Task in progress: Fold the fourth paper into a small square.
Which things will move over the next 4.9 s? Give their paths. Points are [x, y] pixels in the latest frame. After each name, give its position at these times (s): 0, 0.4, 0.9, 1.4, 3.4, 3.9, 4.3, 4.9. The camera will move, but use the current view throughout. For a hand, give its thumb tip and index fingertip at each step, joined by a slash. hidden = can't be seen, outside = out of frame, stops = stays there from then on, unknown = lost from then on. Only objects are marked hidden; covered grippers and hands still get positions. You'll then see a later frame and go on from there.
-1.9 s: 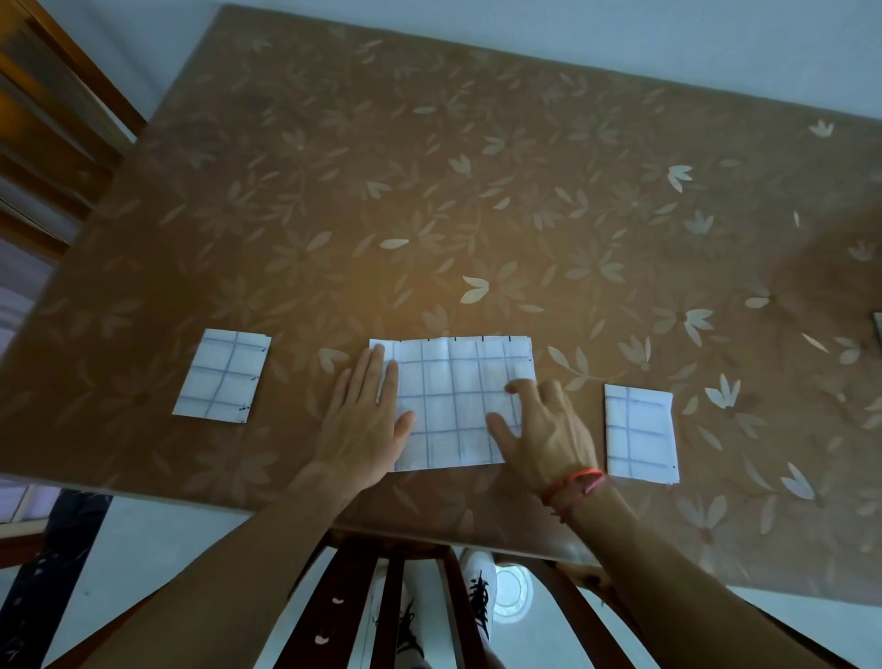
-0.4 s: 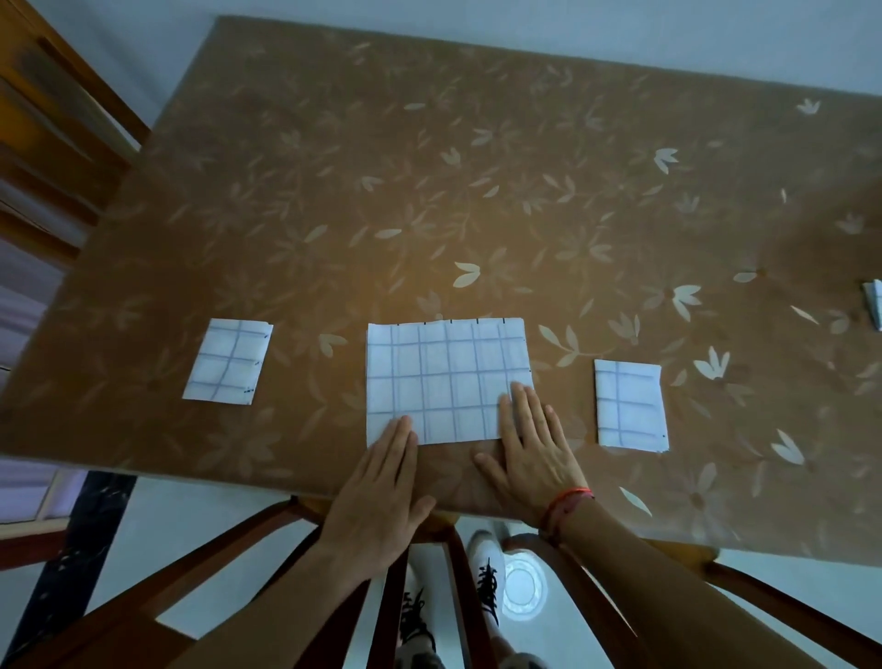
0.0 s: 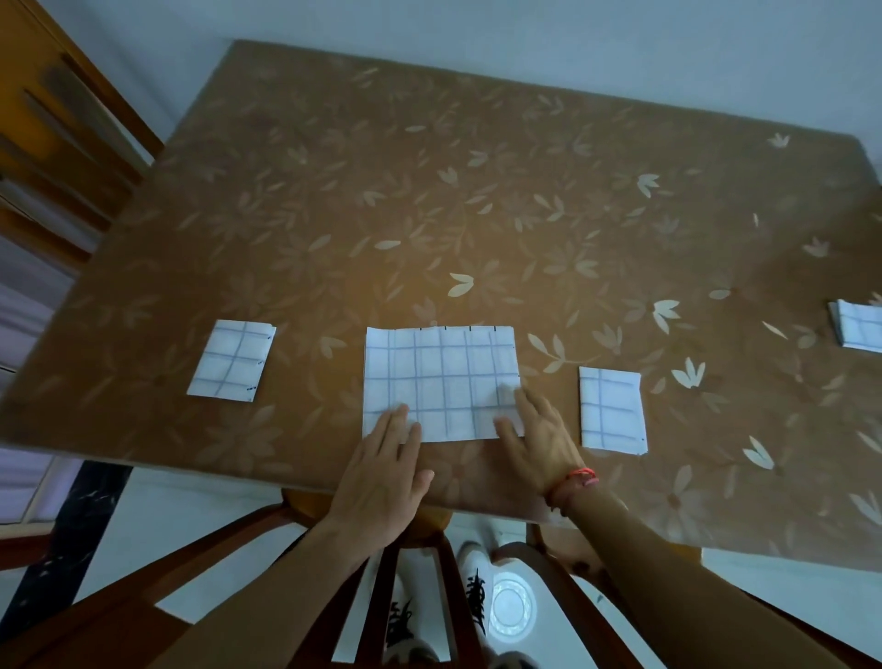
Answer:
white paper with blue grid: [442, 382] [442, 382] [444, 384] [446, 382] [445, 424] [444, 409] [439, 405] [438, 405]
left hand: [430, 466]/[416, 417] [447, 468]/[441, 424] [445, 467]/[440, 423] [442, 467]/[437, 421] [390, 480]/[396, 465] [384, 427]/[381, 441] [384, 420]/[375, 417] [398, 439]/[387, 391]

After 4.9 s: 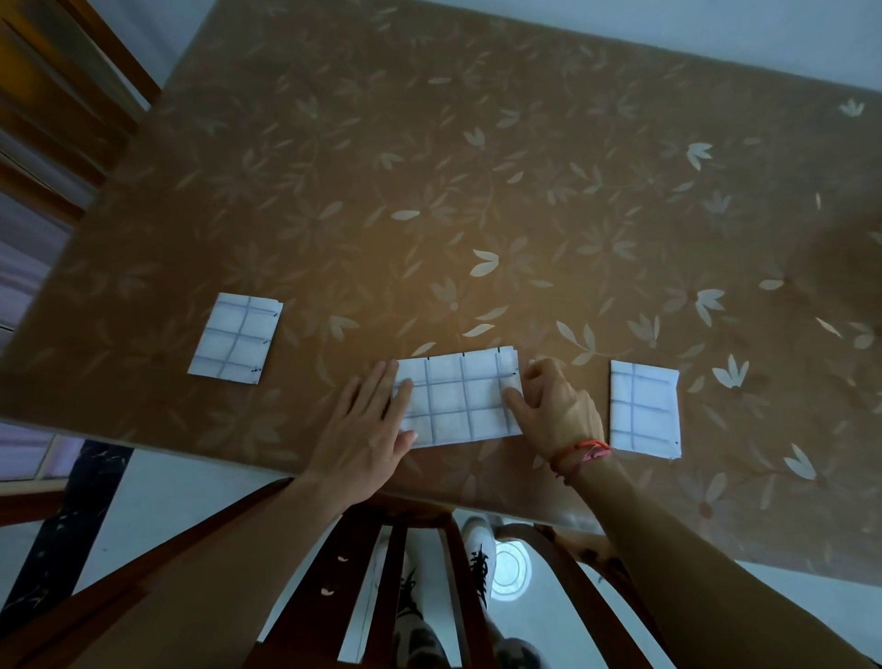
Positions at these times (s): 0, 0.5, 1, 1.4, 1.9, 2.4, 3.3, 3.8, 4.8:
white paper with blue grid: [456, 397] [467, 389] [453, 399] [458, 398] [457, 399] [455, 402] [465, 392] [481, 422] [474, 415]
left hand: [412, 431]/[401, 379] [412, 421]/[397, 376] [412, 426]/[394, 373] [412, 431]/[397, 372] [416, 428]/[397, 367] [416, 428]/[397, 367] [431, 443]/[427, 390] [427, 487]/[441, 444] [436, 445]/[436, 439]
right hand: [508, 388]/[526, 382] [401, 426]/[411, 375] [465, 419]/[485, 364] [498, 416]/[520, 362] [521, 336]/[522, 326] [504, 361]/[503, 349] [496, 367]/[497, 374] [499, 444]/[503, 436] [544, 450]/[534, 452]

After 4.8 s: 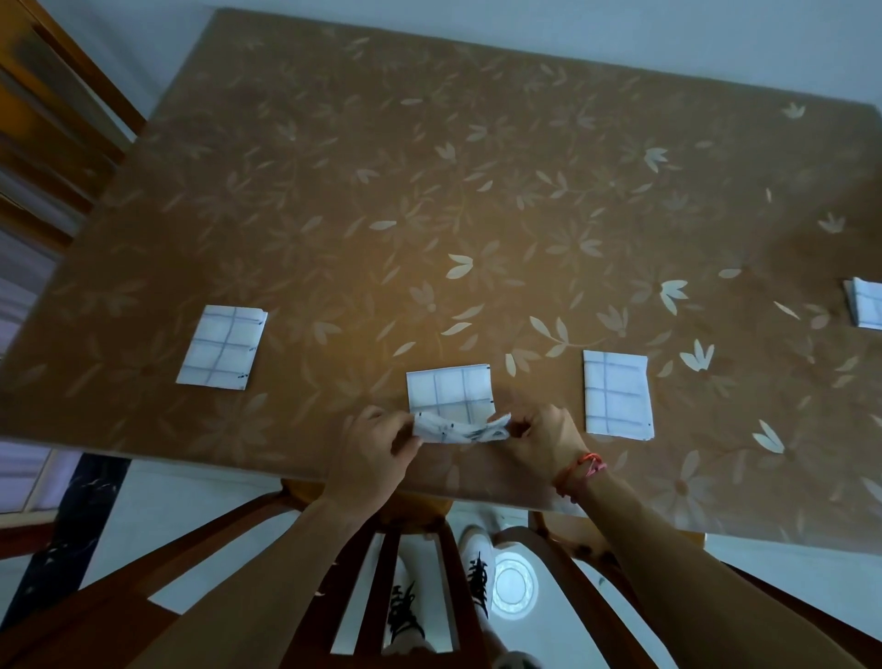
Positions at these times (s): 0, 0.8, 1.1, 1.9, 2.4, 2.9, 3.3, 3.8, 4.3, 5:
white paper with blue grid: [453, 407] [455, 397] [454, 399] [474, 385] [445, 399] [452, 399] [455, 398] [455, 393] [454, 383] [196, 470]
left hand: [418, 437]/[417, 432] [422, 429]/[436, 400] [417, 419]/[422, 388] [415, 415]/[412, 379] [413, 413]/[412, 376] [416, 413]/[418, 373] [413, 397]/[425, 356] unknown
right hand: [522, 437]/[514, 440] [475, 387]/[487, 404] [476, 387]/[490, 403] [423, 403]/[423, 366] [465, 409]/[471, 370] [487, 409]/[498, 377] [487, 397]/[486, 340] unknown

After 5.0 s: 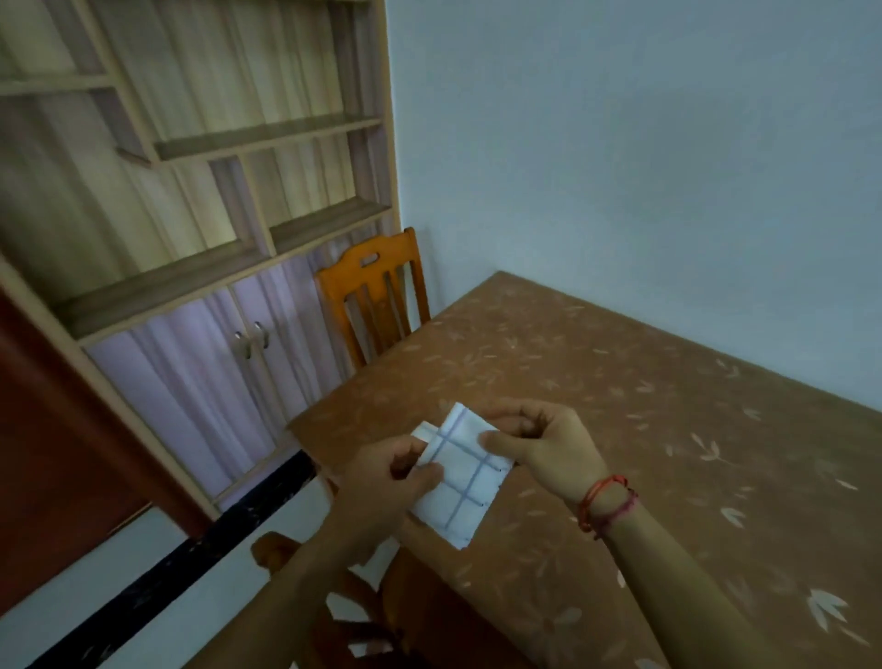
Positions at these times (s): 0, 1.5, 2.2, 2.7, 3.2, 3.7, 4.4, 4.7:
white paper with blue grid: [460, 475] [172, 335] [349, 293] [411, 300] [466, 308] [491, 311] stops
left hand: [436, 461]/[442, 459] [157, 340]/[159, 335] [344, 294]/[342, 290] [404, 303]/[404, 302] [453, 308]/[453, 307] [480, 309]/[479, 307] stops
right hand: [480, 437]/[482, 418] [213, 336]/[218, 337] [375, 309]/[374, 310] [435, 315]/[433, 315] [485, 323]/[487, 325] [510, 325]/[510, 324] [515, 324]/[516, 327] [515, 321]/[518, 324]

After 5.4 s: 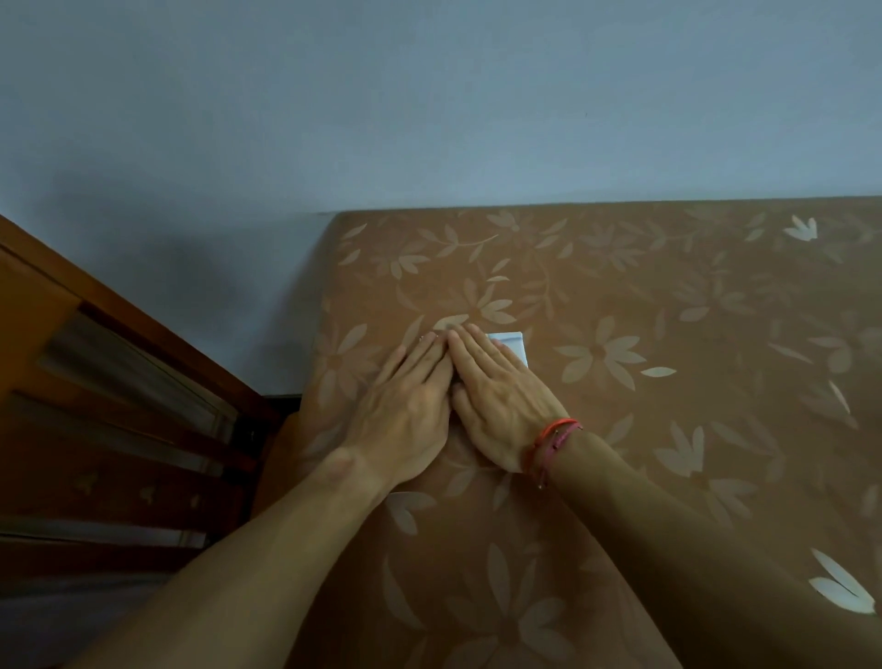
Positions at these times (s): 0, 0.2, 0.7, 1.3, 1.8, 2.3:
white paper with blue grid: [504, 346] [475, 370] stops
left hand: [448, 382]/[456, 333] [444, 380]/[454, 334] [444, 379]/[452, 334] [396, 360]/[401, 348] [405, 366]/[408, 356] [405, 366]/[409, 356]
right hand: [456, 380]/[451, 327] [499, 375]/[499, 322] [526, 434]/[525, 374] [545, 361]/[540, 341] [538, 362]/[539, 363] [535, 364]/[533, 388]

